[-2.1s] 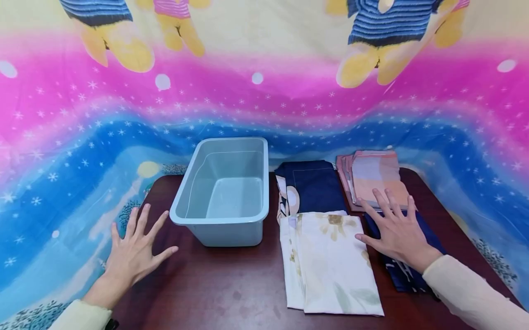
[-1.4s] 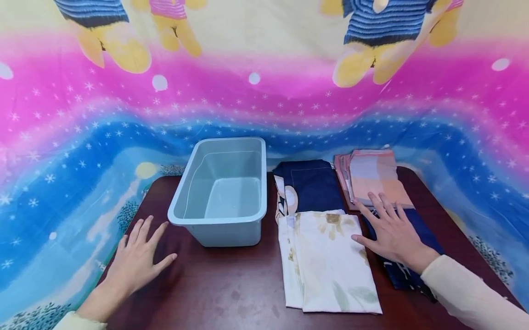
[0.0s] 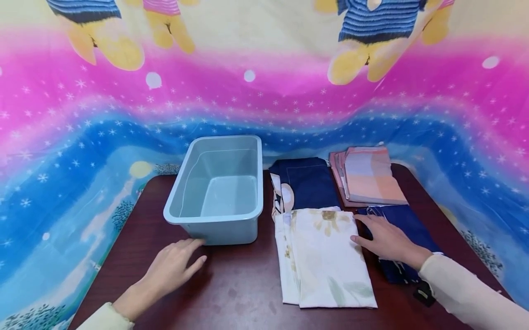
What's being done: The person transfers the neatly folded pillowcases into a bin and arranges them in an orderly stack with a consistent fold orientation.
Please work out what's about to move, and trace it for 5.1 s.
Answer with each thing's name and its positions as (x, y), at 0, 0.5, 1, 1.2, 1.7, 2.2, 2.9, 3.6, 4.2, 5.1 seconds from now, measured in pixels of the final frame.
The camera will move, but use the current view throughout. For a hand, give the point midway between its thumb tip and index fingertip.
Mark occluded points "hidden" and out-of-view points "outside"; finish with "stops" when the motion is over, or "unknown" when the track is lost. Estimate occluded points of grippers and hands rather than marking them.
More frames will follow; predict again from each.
left hand: (208, 251) (227, 252) (248, 251) (259, 250) (277, 249) (284, 242) (292, 249) (297, 252) (300, 248) (300, 241)
right hand: (355, 228) (354, 230) (355, 229) (357, 228) (356, 231) (355, 237) (359, 244) (355, 234) (355, 239) (359, 232)

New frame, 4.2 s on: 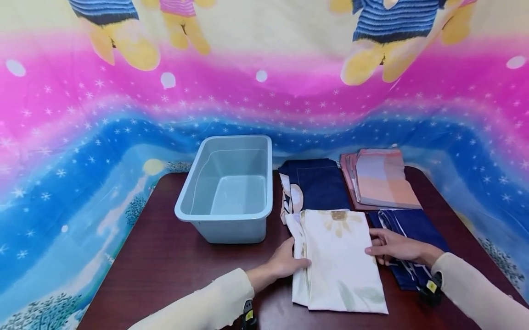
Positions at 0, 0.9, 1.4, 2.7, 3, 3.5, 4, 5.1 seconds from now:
white floral pillowcase: (335, 260) (335, 258) (336, 251) (337, 236) (335, 231) (333, 225) (320, 215) (289, 209)
left hand: (309, 250) (309, 242) (311, 238) (311, 222) (310, 214) (306, 207) (294, 197) (264, 190)
right hand: (366, 242) (370, 236) (373, 230) (375, 213) (375, 209) (375, 202) (364, 194) (336, 186)

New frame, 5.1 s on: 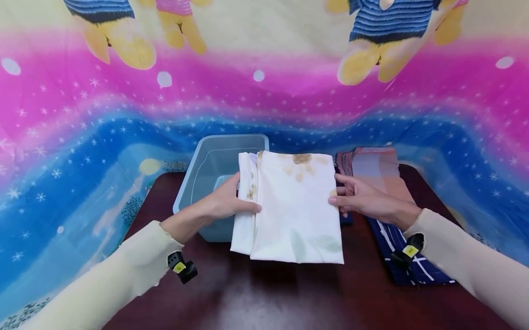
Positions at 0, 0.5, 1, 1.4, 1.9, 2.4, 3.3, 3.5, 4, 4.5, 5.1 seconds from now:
white floral pillowcase: (288, 207) (277, 200) (265, 195) (259, 191) (247, 183) (238, 176) (225, 164) (223, 160) (227, 169) (228, 175) (229, 179)
left hand: (262, 189) (252, 186) (243, 183) (237, 180) (226, 172) (218, 164) (207, 150) (206, 149) (210, 154) (210, 160) (209, 167)
right hand: (333, 184) (322, 178) (309, 175) (302, 170) (292, 162) (281, 157) (262, 146) (260, 144) (261, 153) (260, 159) (257, 163)

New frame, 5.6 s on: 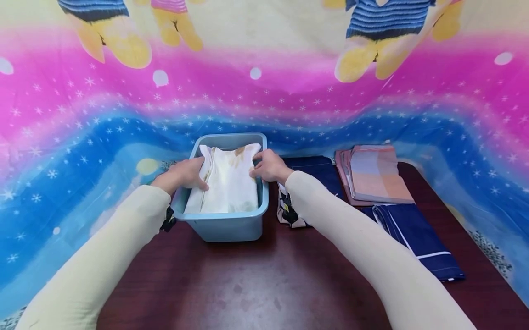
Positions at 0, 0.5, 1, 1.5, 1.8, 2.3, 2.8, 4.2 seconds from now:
white floral pillowcase: (226, 182) (232, 194) stops
left hand: (208, 172) (211, 179) (215, 175) (222, 175) (225, 177) (238, 181) (252, 180) (302, 184)
right hand: (253, 166) (251, 167) (250, 166) (257, 168) (267, 169) (281, 173) (295, 176) (324, 173)

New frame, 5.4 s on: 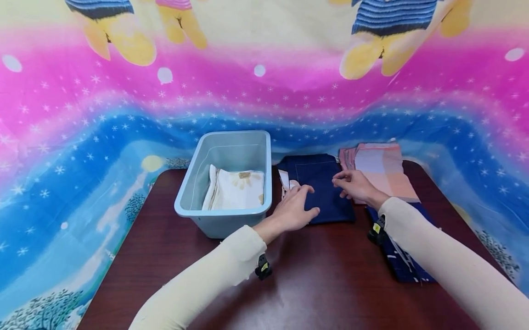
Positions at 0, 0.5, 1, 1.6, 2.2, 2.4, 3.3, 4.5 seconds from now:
navy pillowcase with peach print: (317, 189) (317, 189) (317, 189) (316, 188) (317, 195) (318, 197) (320, 210) (323, 211)
left hand: (320, 200) (314, 204) (306, 200) (304, 201) (301, 199) (302, 202) (293, 202) (302, 206)
right hand: (335, 179) (337, 184) (342, 186) (343, 185) (344, 184) (345, 185) (344, 197) (349, 197)

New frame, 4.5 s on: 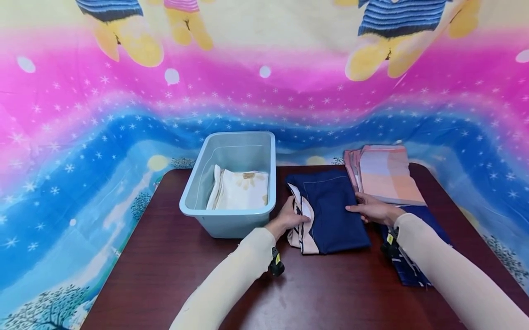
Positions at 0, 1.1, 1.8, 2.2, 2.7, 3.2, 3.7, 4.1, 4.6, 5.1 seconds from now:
navy pillowcase with peach print: (327, 212) (328, 211) (330, 212) (333, 210) (337, 207) (341, 204) (343, 198) (344, 193) (344, 188) (340, 183)
left hand: (306, 208) (305, 208) (308, 207) (309, 205) (311, 203) (314, 199) (315, 192) (315, 186) (314, 181) (310, 171)
right hand: (354, 199) (354, 198) (356, 194) (358, 191) (359, 188) (365, 182) (367, 177) (368, 172) (370, 167) (370, 159)

